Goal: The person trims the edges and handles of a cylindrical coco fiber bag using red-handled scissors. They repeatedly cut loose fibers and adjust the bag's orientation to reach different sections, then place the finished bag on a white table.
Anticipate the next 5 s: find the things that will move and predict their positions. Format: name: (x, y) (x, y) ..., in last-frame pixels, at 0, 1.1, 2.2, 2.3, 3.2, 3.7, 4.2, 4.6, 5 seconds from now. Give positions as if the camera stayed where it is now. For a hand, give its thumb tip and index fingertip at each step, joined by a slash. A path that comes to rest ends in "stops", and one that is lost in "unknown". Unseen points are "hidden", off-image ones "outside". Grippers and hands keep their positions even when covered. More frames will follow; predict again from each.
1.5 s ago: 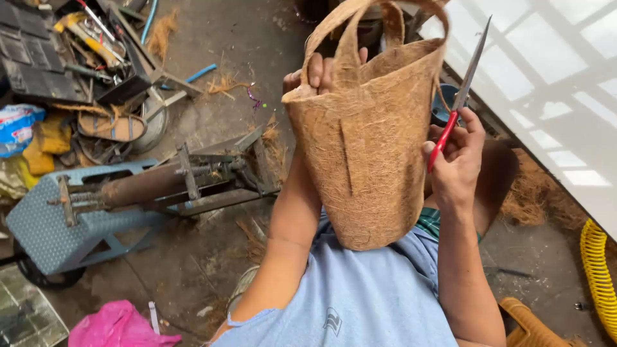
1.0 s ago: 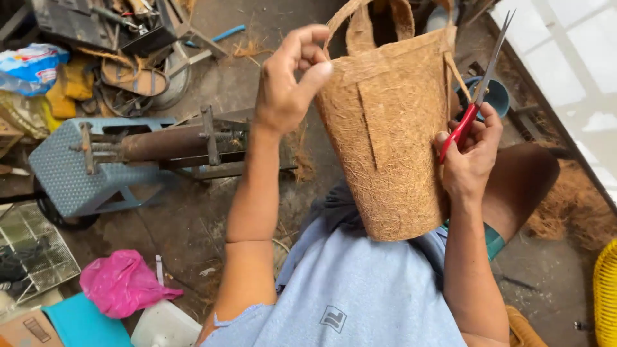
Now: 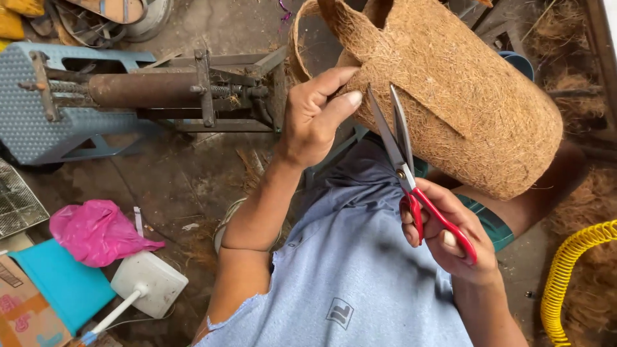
coco fiber bag with handles: (448, 96) (458, 100) (469, 102) (469, 103) (469, 108) (465, 110) (472, 108) (467, 111) (467, 113)
red-handled scissors: (407, 179) (391, 176) (391, 177) (391, 177) (395, 179) (395, 179) (400, 174) (439, 195) (426, 186)
left hand: (357, 95)/(373, 71) (359, 108)/(370, 88) (364, 112)/(376, 103) (362, 114)/(375, 102) (366, 117)/(377, 105) (365, 120)/(375, 108) (368, 120)/(379, 114) (354, 110)/(350, 125) (352, 107)/(348, 125)
right hand: (450, 239)/(412, 183) (393, 227)/(400, 180) (392, 229)/(402, 182) (394, 229)/(401, 182) (399, 230)/(406, 184) (400, 233)/(404, 184) (390, 220)/(410, 177) (455, 253)/(443, 197) (432, 242)/(432, 188)

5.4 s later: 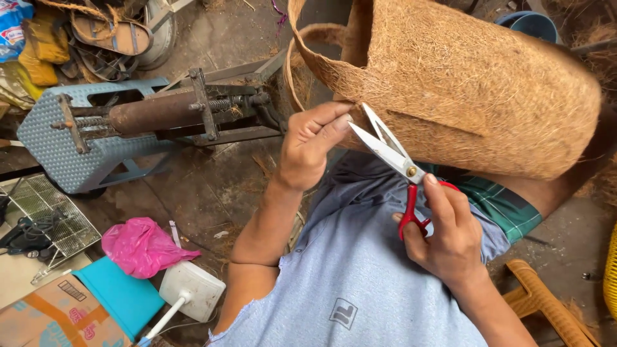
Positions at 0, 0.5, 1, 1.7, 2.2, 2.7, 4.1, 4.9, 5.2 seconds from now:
coco fiber bag with handles: (470, 89) (492, 86) (499, 90) (495, 91) (464, 93) (439, 104) (453, 127) (449, 128) (456, 133)
red-handled scissors: (413, 173) (446, 173) (451, 173) (492, 178) (573, 141) (488, 115) (507, 173) (500, 165) (491, 168)
left hand: (348, 116)/(363, 113) (373, 121)/(373, 107) (383, 124)/(383, 108) (373, 125)/(375, 112) (338, 124)/(335, 137) (341, 150)/(338, 114) (442, 49)/(512, 17) (443, 62)/(501, 32) (434, 68)/(488, 49)
right hand: (401, 209)/(430, 173) (453, 214)/(467, 182) (452, 206)/(473, 186) (453, 224)/(513, 188) (513, 179)/(583, 148) (455, 163)/(507, 126) (551, 244)/(505, 175) (538, 241)/(506, 164) (520, 243)/(499, 178)

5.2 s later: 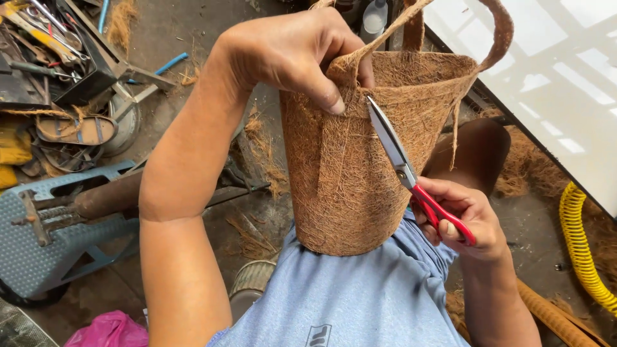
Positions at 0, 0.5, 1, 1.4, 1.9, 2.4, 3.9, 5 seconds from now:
coco fiber bag with handles: (362, 152) (368, 153) (370, 153) (372, 151) (376, 154) (374, 155) (377, 157) (379, 155)
red-handled scissors: (407, 176) (419, 184) (416, 180) (412, 175) (412, 180) (419, 186) (414, 181) (432, 183)
left hand: (333, 111)/(364, 94) (344, 115)/(376, 99) (350, 113)/(378, 97) (349, 114)/(375, 97) (353, 119)/(383, 105) (355, 116)/(383, 99) (360, 113)/(398, 102) (365, 118)/(402, 102)
right hand: (442, 229)/(418, 184) (472, 232)/(421, 189) (463, 230)/(421, 183) (458, 226)/(418, 178) (448, 231)/(421, 185) (426, 241)/(429, 186) (396, 227)/(428, 188) (432, 222)/(448, 192)

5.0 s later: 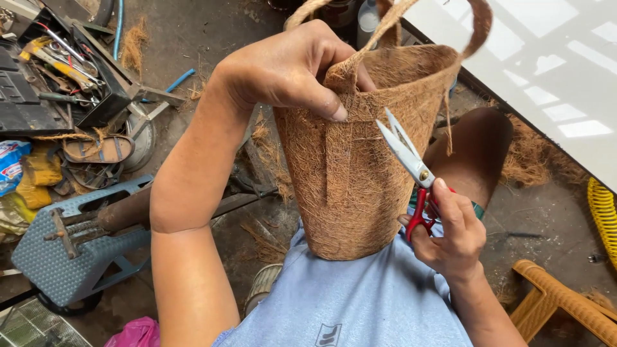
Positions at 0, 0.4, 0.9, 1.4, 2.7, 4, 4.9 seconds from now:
coco fiber bag with handles: (357, 154) (348, 155) (353, 156) (353, 155) (358, 158) (409, 159) (374, 128)
red-handled scissors: (424, 177) (410, 171) (406, 179) (409, 191) (419, 193) (454, 57) (381, 169)
left hand: (339, 119)/(375, 101) (339, 121)/(372, 101) (338, 128)/(367, 107) (330, 126)/(362, 99) (341, 134)/(374, 112) (310, 178)/(315, 130) (310, 156)/(307, 140)
right hand: (429, 217)/(440, 186) (400, 211)/(427, 180) (401, 228)/(419, 180) (447, 242)/(416, 190) (459, 242)/(426, 191) (448, 119)/(462, 62) (393, 221)/(396, 167)

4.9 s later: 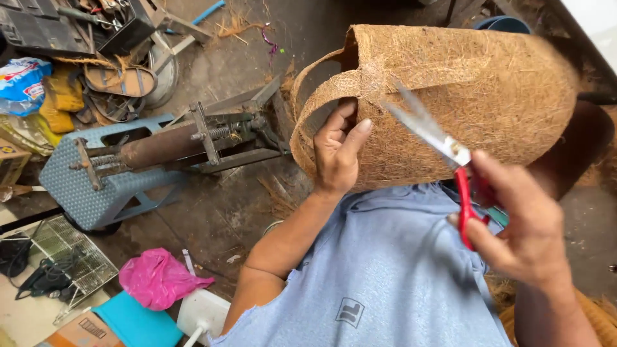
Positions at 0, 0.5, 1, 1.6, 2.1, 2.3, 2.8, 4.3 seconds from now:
coco fiber bag with handles: (453, 101) (452, 101) (457, 108) (463, 109) stops
red-handled scissors: (457, 154) (427, 166) (430, 161) (437, 156) (438, 162) (441, 164) (444, 160) (460, 165)
left hand: (367, 124)/(364, 104) (359, 128)/(357, 108) (359, 128)/(361, 114) (368, 131)/(370, 118) (367, 135)/(370, 124) (370, 136)/(370, 125) (370, 137)/(368, 124) (365, 135)/(368, 124)
right hand: (457, 216)/(479, 155) (431, 218)/(446, 167) (442, 203)/(449, 162) (449, 192)/(453, 161) (449, 201)/(457, 165) (455, 202)/(461, 168) (462, 196)/(464, 164) (471, 221)/(475, 168)

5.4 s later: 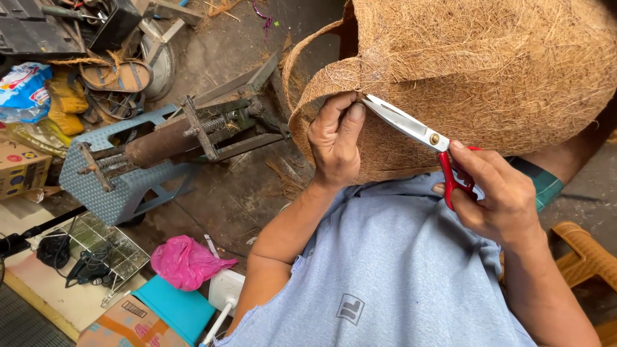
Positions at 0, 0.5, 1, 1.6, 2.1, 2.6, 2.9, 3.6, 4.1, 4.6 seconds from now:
coco fiber bag with handles: (474, 79) (482, 78) (485, 78) (486, 80) (484, 81) (484, 79) (480, 79) (466, 84) (455, 76) (427, 131)
red-handled scissors: (437, 141) (442, 148) (456, 145) (452, 145) (447, 143) (442, 144) (450, 162) outside outside outside
left hand: (359, 112)/(362, 98) (363, 115)/(365, 101) (366, 117)/(367, 102) (367, 118)/(368, 104) (365, 116)/(366, 101) (365, 116)/(367, 101) (362, 115)/(368, 104) (372, 86)/(364, 63) outside (517, 9)/outside
right hand: (450, 181)/(455, 147) (492, 192)/(454, 151) (525, 178)/(470, 144) (518, 178)/(468, 143) (506, 187)/(462, 143) (496, 191)/(460, 145) (498, 207)/(464, 159) unknown

